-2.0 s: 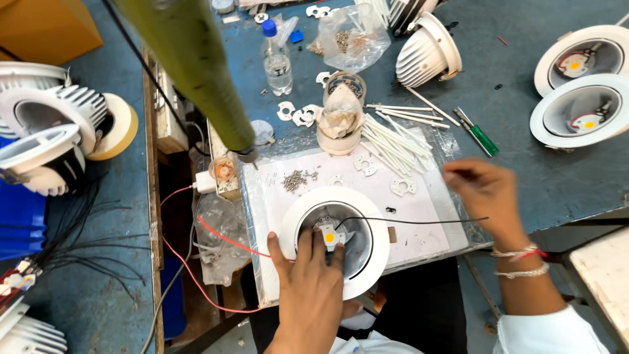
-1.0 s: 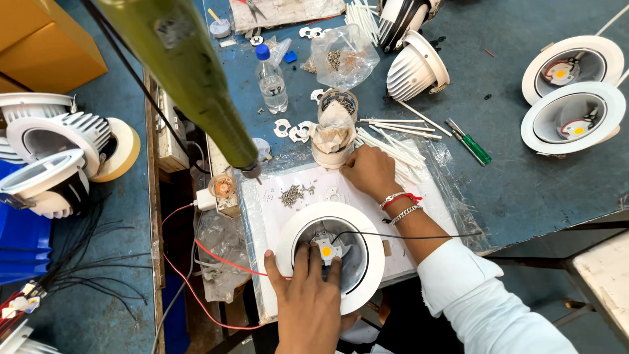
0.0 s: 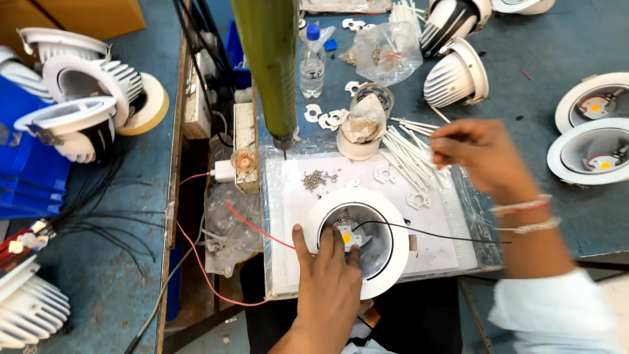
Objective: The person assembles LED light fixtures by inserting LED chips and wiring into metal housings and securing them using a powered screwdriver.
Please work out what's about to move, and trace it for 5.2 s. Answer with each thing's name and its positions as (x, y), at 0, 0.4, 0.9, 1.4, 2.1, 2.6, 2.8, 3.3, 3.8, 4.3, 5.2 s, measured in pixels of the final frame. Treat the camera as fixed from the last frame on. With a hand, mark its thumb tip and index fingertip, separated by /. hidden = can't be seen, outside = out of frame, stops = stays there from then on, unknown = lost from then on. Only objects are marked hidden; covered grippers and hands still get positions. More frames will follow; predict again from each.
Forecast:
green electric screwdriver: (271, 64) (271, 64) (271, 64) (271, 64) (271, 64) (271, 64) (271, 64) (271, 64) (280, 83) (462, 153) (450, 191)
left hand: (363, 309)/(352, 248) (364, 304)/(348, 247) (356, 300)/(343, 263) (355, 300)/(340, 262) (354, 298)/(341, 268) (358, 303)/(340, 273) (351, 299)/(338, 272) (357, 306)/(341, 265) (355, 301)/(345, 247) (354, 295)/(342, 248) (351, 279)/(343, 244)
right hand: (439, 144)/(435, 141) (397, 228)/(387, 226) (360, 243)/(356, 233) (355, 240)/(348, 226) (357, 240)/(349, 224) (356, 240)/(342, 217) (356, 240)/(345, 216) (357, 236)/(350, 223) (283, 105)/(280, 60) (527, 175)/(419, 131) (486, 218)/(410, 168)

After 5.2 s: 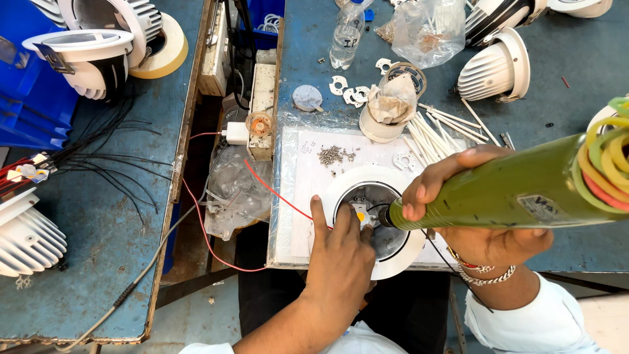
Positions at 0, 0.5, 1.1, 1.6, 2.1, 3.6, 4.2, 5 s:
green electric screwdriver: (506, 189) (495, 202) (490, 201) (487, 199) (480, 206) (299, 24) stops
left hand: (363, 262)/(359, 227) (361, 274)/(358, 230) (367, 287)/(359, 231) (364, 289)/(365, 230) (362, 284)/(366, 227) (376, 290)/(379, 225) (345, 223)/(334, 194) (339, 206)/(324, 180)
right hand: (548, 223)/(465, 157) (542, 239)/(451, 174) (527, 232)/(443, 168) (524, 233)/(432, 171) (506, 240)/(423, 178) (422, 156)/(419, 154) (386, 228)/(376, 225) (428, 213)/(425, 203)

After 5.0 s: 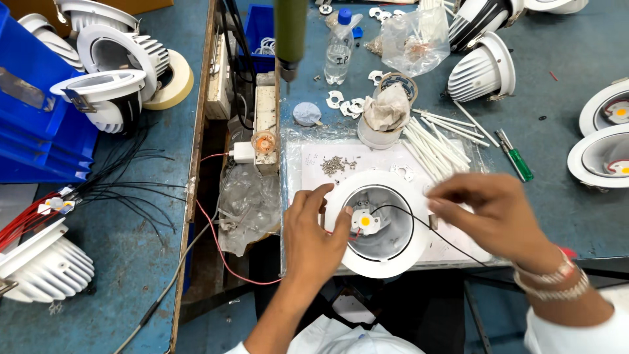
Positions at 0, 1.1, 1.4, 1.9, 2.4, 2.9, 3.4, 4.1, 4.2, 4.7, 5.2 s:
green electric screwdriver: (290, 31) (290, 31) (290, 31) (290, 31) (290, 31) (290, 31) (354, 59) (483, 148) (481, 148) (474, 150) (464, 157)
left hand: (347, 213)/(330, 189) (353, 204)/(341, 192) (350, 204)/(335, 191) (349, 204)/(337, 191) (349, 202)/(337, 189) (348, 203)/(340, 189) (352, 199)/(335, 188) (352, 199)/(343, 188) (352, 200)/(344, 189) (352, 200)/(345, 191) (352, 200)/(341, 187)
right hand: (432, 212)/(429, 203) (423, 160)/(423, 160) (425, 162)/(424, 162) (433, 153)/(432, 152) (370, 226)/(362, 224) (366, 227)/(359, 221) (350, 57)/(340, 17) (526, 183)/(447, 132) (526, 180)/(444, 133) (516, 183)/(438, 136) (504, 189)/(429, 138)

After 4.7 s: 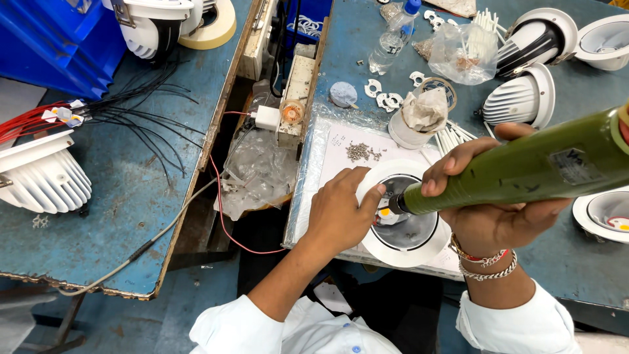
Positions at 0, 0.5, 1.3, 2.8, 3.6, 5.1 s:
white round downlight housing with LED chip: (404, 212) (402, 214) (406, 215) (404, 215) (465, 258) (389, 201)
green electric screwdriver: (521, 167) (513, 170) (498, 197) (506, 61) stops
left hand: (382, 188)/(374, 179) (382, 188)/(370, 174) (382, 187)/(375, 172) (382, 189)/(376, 176) (477, 317)/(509, 290) (365, 177)/(372, 176)
right hand: (573, 203)/(496, 141) (562, 205)/(487, 141) (523, 233)/(447, 159) (489, 188)/(502, 146) (439, 244)/(420, 230) (386, 238)/(397, 207)

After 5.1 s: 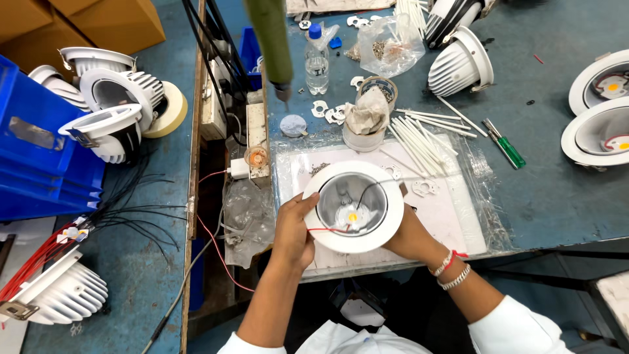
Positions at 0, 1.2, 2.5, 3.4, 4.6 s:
white round downlight housing with LED chip: (353, 206) (357, 216) (363, 214) (364, 193) (368, 207)
black LED lead wire: (381, 181) (348, 198) hidden hidden (338, 195)
left hand: (315, 196)/(325, 191) (327, 201)/(334, 190) (334, 200)/(339, 202) (341, 177)/(353, 175) (338, 190)/(340, 194)
right hand: (367, 240)/(368, 207) (356, 209)/(366, 211) (353, 209)/(358, 210) (357, 186)/(356, 181) (356, 204)/(364, 200)

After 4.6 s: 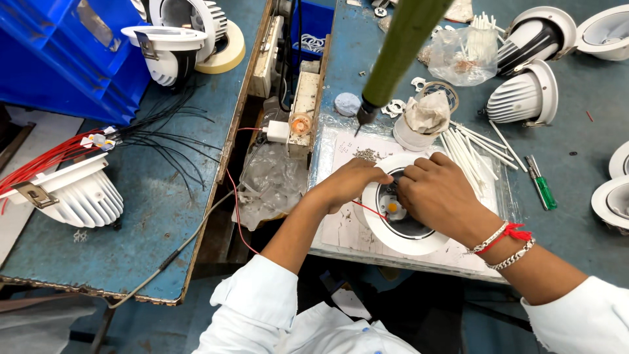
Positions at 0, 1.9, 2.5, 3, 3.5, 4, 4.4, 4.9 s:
white round downlight housing with LED chip: (411, 204) (389, 188) (406, 204) (403, 208) (403, 207) (406, 205) (409, 202) (404, 205)
black LED lead wire: (391, 182) hidden (438, 171) stops
red LED lead wire: (368, 208) (368, 208) (350, 225) (417, 226) (399, 224) hidden hidden hidden
left hand: (388, 178)/(384, 184) (389, 176)/(390, 158) (387, 183)/(384, 168) (386, 182)/(388, 176) stops
right hand: (404, 197)/(413, 195) (370, 213)/(376, 196) (374, 234)/(384, 229) (426, 200)/(431, 199) (396, 198)/(402, 199) (397, 200)/(402, 199) (399, 195)/(407, 194) (390, 199)/(399, 196)

